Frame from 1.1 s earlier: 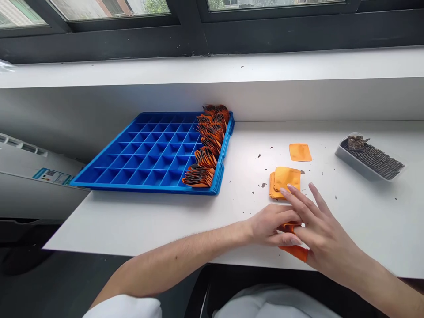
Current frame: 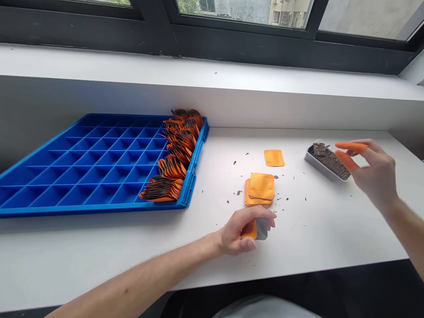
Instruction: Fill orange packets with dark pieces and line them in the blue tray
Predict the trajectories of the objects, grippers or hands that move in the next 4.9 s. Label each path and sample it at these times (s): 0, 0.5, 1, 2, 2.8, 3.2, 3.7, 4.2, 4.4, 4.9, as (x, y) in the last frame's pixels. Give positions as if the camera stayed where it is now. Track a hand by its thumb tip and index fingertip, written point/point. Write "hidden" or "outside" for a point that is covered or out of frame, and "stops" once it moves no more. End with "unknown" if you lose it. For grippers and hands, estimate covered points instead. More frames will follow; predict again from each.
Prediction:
orange packet: (255, 229) (253, 218) (256, 212) (266, 219) (264, 219) (267, 215) (272, 221) (269, 228) (267, 235) (265, 234)
flat dark piece: hidden (319, 148) (275, 188) (328, 141) (271, 222) (270, 217) hidden hidden hidden hidden
left hand: (256, 249)/(275, 222) (245, 229)/(272, 213) (243, 216)/(271, 213) (264, 209)/(263, 209) (270, 224)/(264, 224) (267, 219)/(262, 219) (269, 229)/(265, 232) (274, 235)/(272, 236) (264, 272)/(284, 227) (272, 260)/(281, 228)
right hand: (335, 156)/(334, 151) (319, 146)/(324, 143) (289, 180)/(289, 179) (334, 143)/(335, 143) (285, 239)/(282, 243) (280, 230)/(280, 234) (282, 228)/(282, 235) (282, 227)/(275, 226) (289, 231)/(280, 242) (266, 233)/(273, 244)

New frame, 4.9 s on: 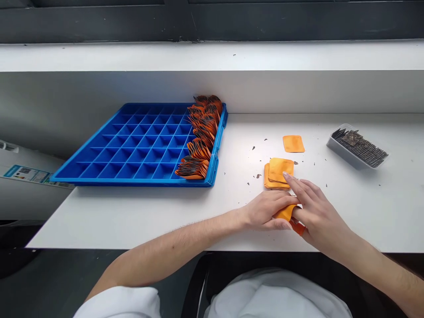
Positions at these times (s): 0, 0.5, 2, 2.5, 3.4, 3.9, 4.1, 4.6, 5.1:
orange packet: (286, 212) (280, 209) (279, 204) (280, 203) (278, 198) (279, 196) (277, 196) (276, 183) (272, 185)
flat dark piece: hidden hidden hidden (352, 139) (327, 159) (288, 201) (286, 199) (279, 186) (273, 183)
left hand: (293, 233)/(300, 209) (290, 220)/(292, 212) (274, 212)/(295, 205) (275, 213)/(297, 205) (272, 205)/(293, 200) (276, 208)/(293, 188) (276, 209)/(294, 187) (269, 184)/(285, 171) (268, 179)/(282, 167)
right hand: (287, 211)/(292, 222) (275, 221)/(285, 223) (305, 217)/(300, 207) (359, 133)/(364, 133) (356, 161)/(346, 158) (334, 208)/(309, 210) (323, 208)/(303, 209) (293, 181)/(284, 172) (288, 192)/(277, 187)

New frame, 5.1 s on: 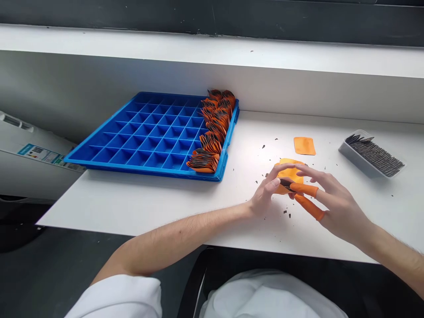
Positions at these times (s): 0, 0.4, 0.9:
left hand: (282, 179)/(296, 168) (283, 182)/(294, 166) (293, 178)/(288, 188)
right hand: (301, 193)/(290, 187) (296, 186)/(293, 174) (301, 177)/(301, 190)

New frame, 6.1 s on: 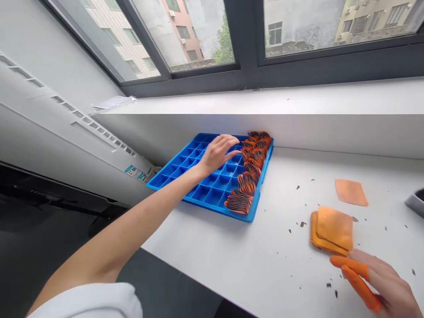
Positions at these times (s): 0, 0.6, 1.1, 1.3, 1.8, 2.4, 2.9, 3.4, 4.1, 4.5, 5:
orange packet: (351, 192) (351, 192) (351, 192) (349, 193) (345, 225) (343, 233) (341, 227) (334, 226) (336, 228) (335, 229) (324, 219)
left hand: (240, 152)/(240, 143) (339, 247)/(346, 216) (337, 244)/(344, 210) (332, 230)/(340, 200) (341, 223)/(337, 218) (341, 226)/(340, 230) (339, 224)/(334, 226) (344, 231)/(326, 229) (348, 237)/(343, 236) (347, 237)/(340, 234) (340, 227)/(335, 224)
right hand: (354, 273)/(337, 269) outside/(392, 248) (351, 208)/(351, 191) (344, 203)/(347, 193) (358, 220)/(343, 215) (360, 236)/(356, 246) (346, 238)/(335, 241) (341, 241)/(339, 250) (341, 239)/(343, 249) (341, 240)/(333, 237) (420, 221)/(409, 210)

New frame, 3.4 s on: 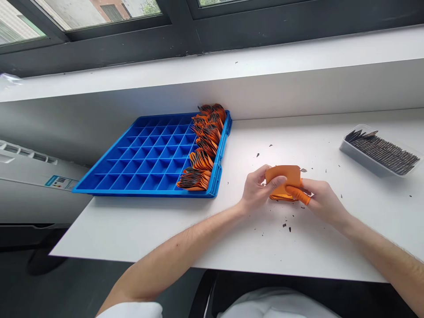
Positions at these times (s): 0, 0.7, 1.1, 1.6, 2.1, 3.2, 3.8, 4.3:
orange packet: (284, 178) (285, 179) (285, 179) (274, 173) (276, 173) (283, 179) stops
flat dark piece: hidden hidden hidden hidden (371, 133) (294, 166) (289, 174) (288, 178)
left hand: (288, 178)/(278, 182) (291, 182)/(290, 183) (290, 183)/(288, 182) (286, 176)/(284, 175) (284, 175)/(285, 175) (291, 183)/(293, 181) stops
right hand: (289, 188)/(291, 196) (290, 187)/(294, 195) (289, 187)/(286, 188) (343, 155)/(339, 150) (372, 123)/(373, 131) (313, 158)/(320, 169) (304, 164)/(311, 176) (304, 169)/(312, 181)

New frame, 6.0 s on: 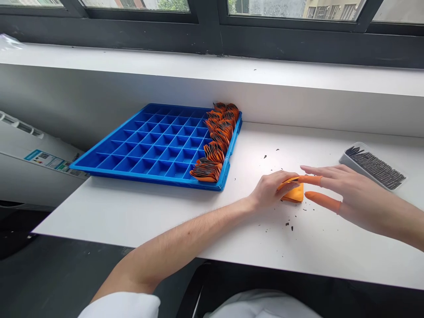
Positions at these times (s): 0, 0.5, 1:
left hand: (296, 184)/(300, 178) (295, 182)/(300, 178) (290, 174)/(292, 181)
right hand: (310, 196)/(295, 180) (308, 194)/(293, 180) (301, 179)/(301, 184)

